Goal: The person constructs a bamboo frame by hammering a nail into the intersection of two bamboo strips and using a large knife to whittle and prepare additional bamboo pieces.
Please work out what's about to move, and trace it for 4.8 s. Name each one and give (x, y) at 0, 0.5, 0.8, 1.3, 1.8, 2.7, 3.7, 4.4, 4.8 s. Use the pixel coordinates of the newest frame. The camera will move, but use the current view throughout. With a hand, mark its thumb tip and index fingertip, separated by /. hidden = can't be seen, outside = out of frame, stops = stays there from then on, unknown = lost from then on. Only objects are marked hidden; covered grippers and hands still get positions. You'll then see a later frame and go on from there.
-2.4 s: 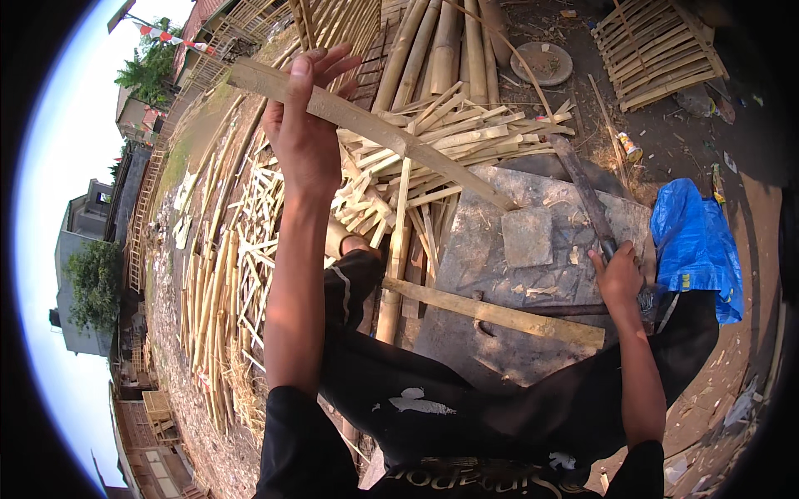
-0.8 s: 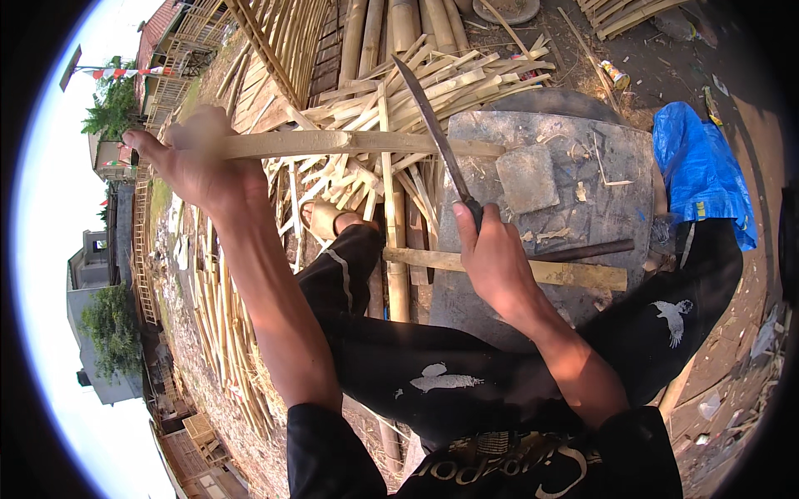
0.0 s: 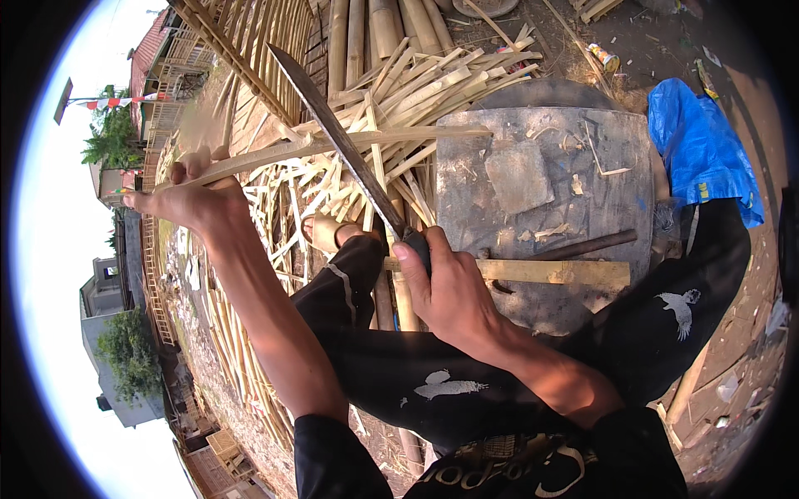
flat bamboo strip: (306, 146) (313, 137) (315, 131) (320, 129) (318, 134) (314, 157) (305, 154) (295, 140) (283, 152)
large knife with dark handle: (356, 162) (367, 150) (441, 141) (369, 130) (460, 139) (383, 147) (389, 165) (407, 139) (419, 142)
left hand: (143, 197)/(180, 157) (165, 167)/(181, 163) (176, 151)/(194, 153) (157, 122)/(202, 152) (162, 118)/(211, 139) (144, 153)/(177, 184) (128, 207)/(172, 190) (131, 182)/(154, 157) (131, 194)/(163, 170)
right hand: (404, 244)/(429, 245) (406, 230)/(424, 228) (441, 205)/(444, 219) (395, 212)/(414, 216) (451, 189)/(461, 207) (415, 199)/(448, 214) (425, 234)/(444, 242) (417, 203)/(430, 211) (433, 211)/(431, 229)

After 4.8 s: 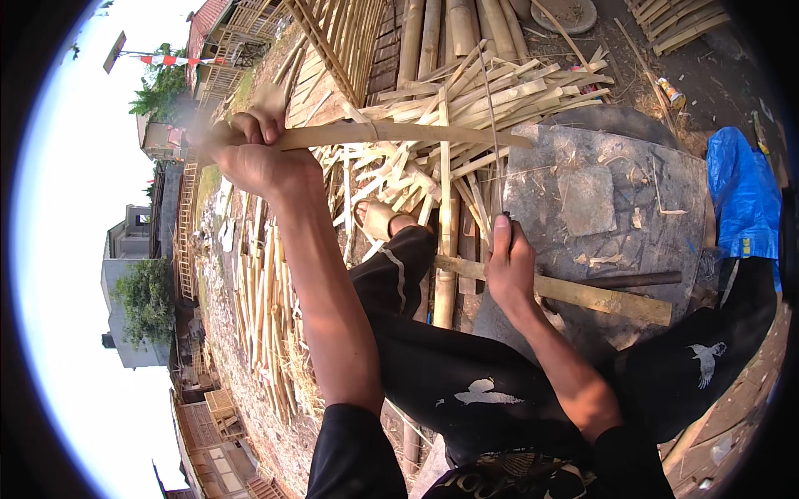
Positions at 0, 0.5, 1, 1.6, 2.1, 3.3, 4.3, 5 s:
flat bamboo strip: (365, 132) (358, 139) (372, 118) (350, 150) (372, 157) (335, 147) (289, 221) (320, 214)
large knife with dark handle: (496, 147) (513, 112) (442, 91) (397, 121) (407, 78) (412, 103) (386, 179) (486, 158)
left hand: (189, 145)/(230, 127) (208, 75)/(232, 73) (168, 77)/(243, 31) (134, 152)/(167, 49) (161, 80)/outside unknown
right hand: (500, 218)/(492, 236) (555, 216)/(536, 247) (500, 227)/(488, 255) (461, 202)/(472, 239) (486, 130)/(492, 217) (511, 167)/(508, 233) (452, 201)/(495, 262) (548, 204)/(597, 209)

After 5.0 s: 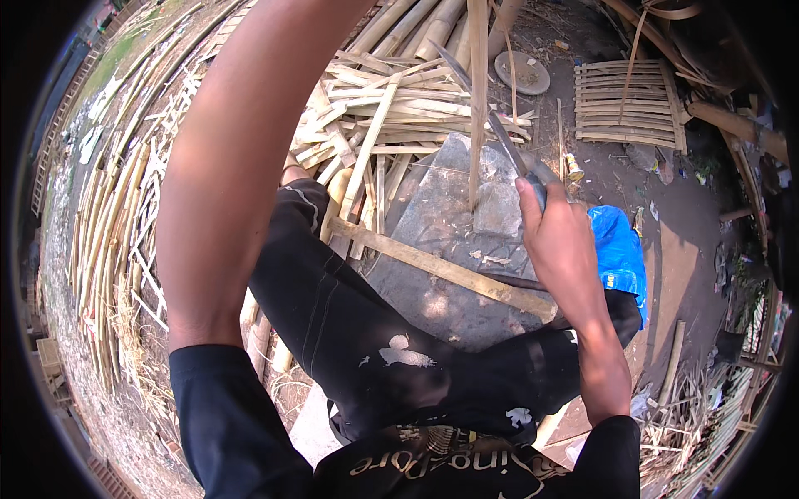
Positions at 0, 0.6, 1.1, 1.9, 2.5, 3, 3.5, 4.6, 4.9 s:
flat bamboo strip: (479, 87) (480, 72) (480, 62) (425, 81) (524, 138) (471, 78) (442, 194) (567, 147) (542, 133)
large knife with dark handle: (502, 135) (483, 199) (474, 162) (557, 191) (557, 204) stops
L-shaped bamboo frame piece: (443, 268) (443, 268) (443, 268) (443, 268) (466, 262) (505, 170) (472, 186) (449, 186) (436, 190)
right hand: (531, 184)/(545, 205) (493, 223)/(484, 258) (491, 209)/(472, 241) (570, 237)/(582, 236) (480, 303)/(494, 285) (513, 249)/(529, 246) (499, 177)/(506, 164) (549, 166)/(527, 177) (527, 151)/(520, 175)

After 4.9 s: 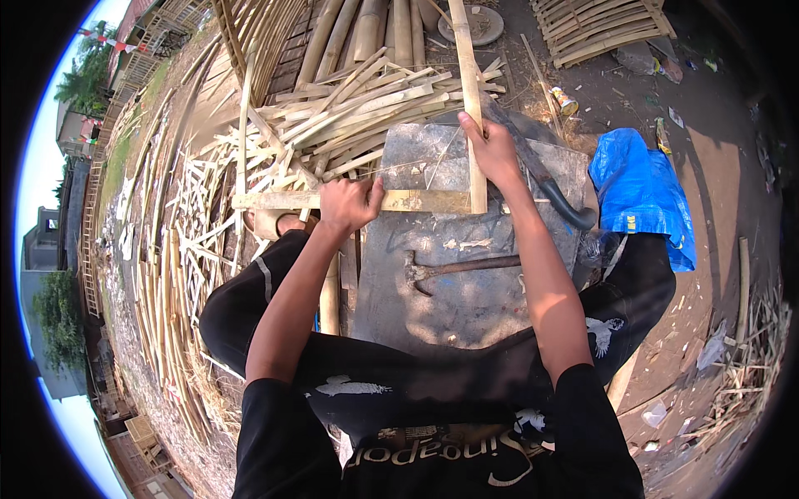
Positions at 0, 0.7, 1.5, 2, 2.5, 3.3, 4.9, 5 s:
flat bamboo strip: (471, 87) (518, 84) (462, 102) (457, 105) (456, 115) (459, 118) (447, 124) (447, 124)
L-shaped bamboo frame piece: (381, 200) (361, 206) (381, 209) (383, 209) (383, 209) (376, 215) (372, 219) (370, 219)
left hand: (380, 182)/(365, 197) (378, 189)/(369, 202) (376, 189)/(366, 206) (377, 191)/(367, 206) (379, 190)/(368, 207) (423, 171)/(408, 193) (430, 174)/(411, 185) (431, 176)/(410, 186)
right hand: (459, 116)/(470, 144) (506, 107)/(512, 133) (459, 122)/(467, 145) (455, 139)/(472, 142) (462, 197)/(486, 171) (458, 196)/(483, 174) (472, 175)/(472, 164) (468, 165)/(470, 157)

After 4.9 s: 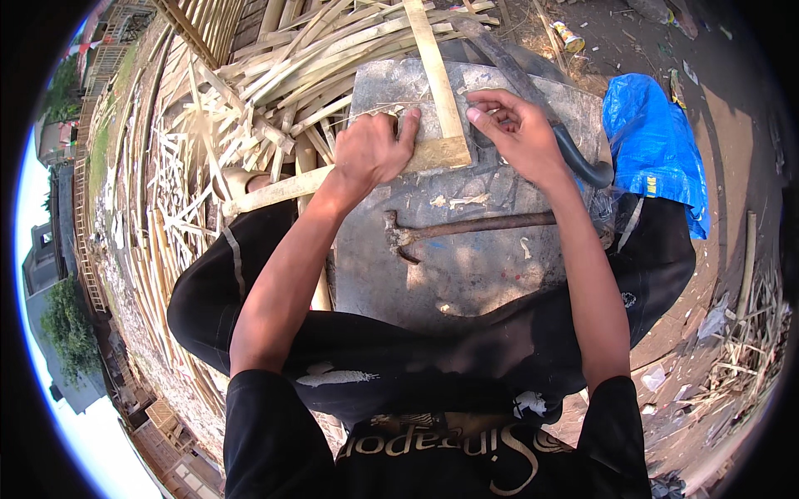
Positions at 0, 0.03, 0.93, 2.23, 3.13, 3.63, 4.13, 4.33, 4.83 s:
L-shaped bamboo frame piece: (347, 172) (344, 173) (330, 167) (335, 172) (335, 175) (334, 172) (335, 165) stops
left hand: (411, 116)/(390, 130) (413, 119)/(389, 131) (421, 114)/(390, 136) (425, 124)/(394, 145) (424, 120)/(401, 132) (428, 125)/(398, 131) (431, 113)/(400, 132) stops
right hand: (464, 116)/(463, 102) (459, 104)/(461, 94) (434, 61)/(440, 77) (603, 220)/(606, 222) (613, 217)/(612, 211) (628, 209)/(625, 201) (471, 145)/(470, 135) stops

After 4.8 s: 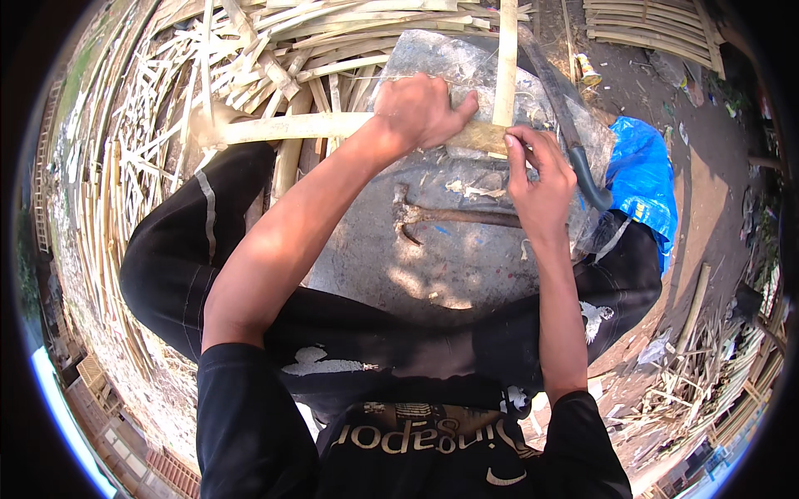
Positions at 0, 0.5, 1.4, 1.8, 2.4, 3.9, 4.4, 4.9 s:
L-shaped bamboo frame piece: (357, 125) (353, 130) (357, 131) (362, 129) (354, 128) (372, 126) stops
left hand: (475, 99)/(428, 106) (472, 87)/(424, 106) (493, 133)/(496, 124) (500, 136)/(497, 128) (348, 102)/(328, 125) (357, 98)/(335, 120) stops
right hand: (515, 141)/(517, 130) (514, 140)/(515, 129) (503, 138)/(501, 124) (511, 134)/(516, 123) (504, 132)/(504, 120) (509, 147)/(509, 135) (547, 88)/(551, 83) (528, 26)/(533, 26)

